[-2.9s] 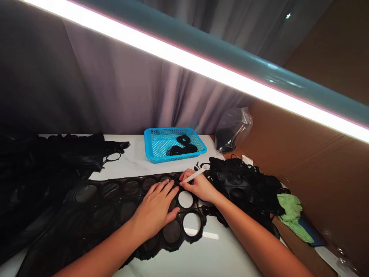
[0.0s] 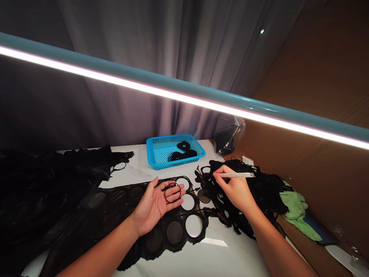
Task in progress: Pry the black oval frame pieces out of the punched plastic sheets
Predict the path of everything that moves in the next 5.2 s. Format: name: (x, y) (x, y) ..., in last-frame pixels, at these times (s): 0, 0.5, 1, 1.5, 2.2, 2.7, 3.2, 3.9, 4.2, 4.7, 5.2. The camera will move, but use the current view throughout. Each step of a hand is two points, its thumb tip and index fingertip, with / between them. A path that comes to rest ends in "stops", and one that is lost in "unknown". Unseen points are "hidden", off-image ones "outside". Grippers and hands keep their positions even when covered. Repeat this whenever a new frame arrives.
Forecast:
metal tweezers: (235, 175) (240, 174) (233, 178) (176, 181) (183, 174) (184, 198) (184, 201) (196, 202) (202, 203) (192, 229) (195, 244)
black punched plastic sheet: (131, 220) (131, 220) (131, 220) (130, 225) (127, 222) (129, 224) stops
black oval frame ring: (172, 192) (166, 148) hidden hidden hidden hidden hidden hidden hidden hidden hidden
left hand: (163, 177)/(174, 183) (169, 146)/(173, 143) (177, 162)/(179, 156) (163, 236)/(170, 210) (164, 240)/(167, 216) (163, 243)/(171, 221) (163, 243)/(171, 222) (163, 242)/(170, 223) (161, 264)/(174, 241) outside/(174, 255) outside/(174, 254)
right hand: (215, 173)/(217, 180) (219, 171)/(220, 177) (212, 175)/(213, 183) (168, 190)/(170, 192) (182, 177)/(181, 180) (172, 210)/(173, 213) (171, 211)/(173, 215) (182, 197)/(181, 202) (187, 204)/(189, 212) (177, 241)/(185, 249) (187, 228)/(185, 233)

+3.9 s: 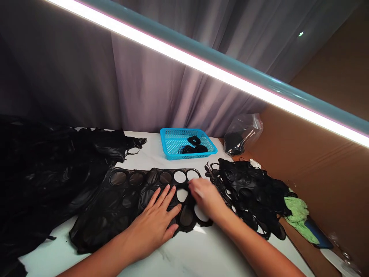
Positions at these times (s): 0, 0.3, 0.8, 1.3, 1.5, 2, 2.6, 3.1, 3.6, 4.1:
metal tweezers: (211, 192) (218, 193) (207, 215) (208, 228) (220, 192) (187, 220) (195, 198) (180, 192) (178, 216) (179, 177)
black oval film disc: hidden (167, 197) (167, 197) (167, 197) (167, 197) (167, 197) (167, 197) (165, 198) (165, 200) (191, 173)
left hand: (175, 224)/(182, 207) (174, 241)/(187, 223) (170, 254)/(187, 235) (170, 252)/(188, 234) (166, 261)/(185, 236) (150, 269)/(170, 242) (147, 272)/(167, 246) (155, 235)/(166, 211) (155, 236)/(167, 212) (153, 209)/(162, 193)
right hand: (195, 186)/(193, 190) (203, 192)/(204, 199) (192, 224)/(200, 231) (200, 214)/(198, 217) (205, 189)/(204, 193) (172, 233)/(177, 239) (187, 200)/(185, 203) (167, 203)/(169, 207) (169, 203)/(168, 208) (169, 179)/(169, 184)

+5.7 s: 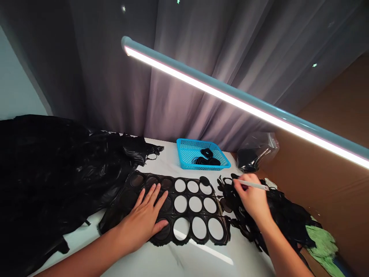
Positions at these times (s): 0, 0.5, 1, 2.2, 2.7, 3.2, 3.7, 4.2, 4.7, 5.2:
metal tweezers: (251, 185) (179, 179) hidden (176, 224) (181, 224) (179, 225) (198, 207) (218, 193) (159, 224) (155, 248)
left hand: (165, 219)/(168, 195) (159, 224)/(164, 199) (159, 225)/(164, 200) (158, 226)/(161, 196) (157, 248)/(161, 199) (158, 242)/(161, 199) (156, 244)/(161, 199) (150, 255)/(155, 207) outside/(135, 252) outside/(136, 254)
right hand: (234, 181)/(236, 186) (168, 188)/(168, 189) unknown

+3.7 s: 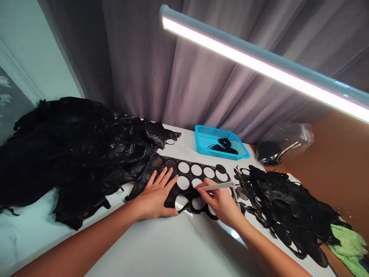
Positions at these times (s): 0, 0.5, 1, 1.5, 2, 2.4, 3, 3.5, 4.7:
metal tweezers: (216, 187) (236, 177) (179, 197) (176, 214) (184, 166) (163, 188) (160, 190) (159, 194) (165, 171)
left hand: (176, 212)/(179, 177) (172, 219)/(175, 183) (157, 242)/(160, 215) (156, 240)/(161, 216) (153, 240)/(160, 218) (141, 241)/(148, 218) (132, 234)/(141, 217) (136, 235)/(143, 216) (146, 205)/(150, 190)
right hand: (199, 188)/(199, 194) (214, 175)/(213, 180) (165, 208)/(169, 212) (163, 215)/(164, 220) (179, 163)/(178, 167) (151, 195)/(150, 199) (146, 205)/(149, 208) (145, 207)/(149, 209) (152, 182)/(157, 186)

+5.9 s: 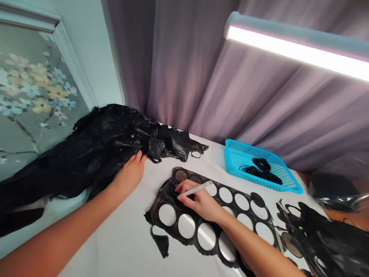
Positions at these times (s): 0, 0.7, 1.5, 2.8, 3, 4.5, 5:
metal tweezers: (195, 189) (194, 190) (193, 199) (196, 189) (194, 195) (193, 191) (191, 201)
left hand: (142, 165)/(148, 159) (168, 221)/(175, 208) (165, 225)/(177, 211) (166, 210)/(174, 198) (170, 220)/(174, 206) stops
right hand: (180, 197)/(187, 202) (179, 199)/(185, 204) (179, 203)/(181, 207) (181, 197)/(187, 201) (180, 203)/(184, 208) (178, 199)/(182, 204) (178, 202)/(179, 208)

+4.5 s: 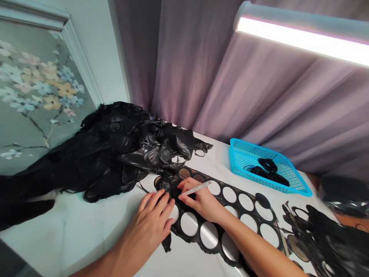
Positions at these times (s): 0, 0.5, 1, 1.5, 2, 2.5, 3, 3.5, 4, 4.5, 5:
metal tweezers: (195, 189) (194, 199) (194, 187) (192, 193) (217, 192) (213, 197) (211, 197) (215, 176) (215, 176) (214, 179) (238, 157)
left hand: (170, 213)/(176, 203) (171, 215)/(177, 204) (169, 217)/(176, 204) (168, 216)/(176, 204) (176, 214)/(183, 203) (183, 226)/(192, 209) (181, 225)/(191, 210) (193, 202)/(199, 187) (191, 204)/(197, 189) stops
right hand: (181, 196)/(185, 201) (181, 199)/(181, 205) (180, 195)/(183, 198) (187, 187)/(183, 190) (202, 194)/(203, 200) (198, 202)/(202, 208) (205, 193)/(203, 198) (203, 179)/(204, 184) (202, 182)/(206, 187) (201, 184)/(203, 189) (219, 156)/(218, 161)

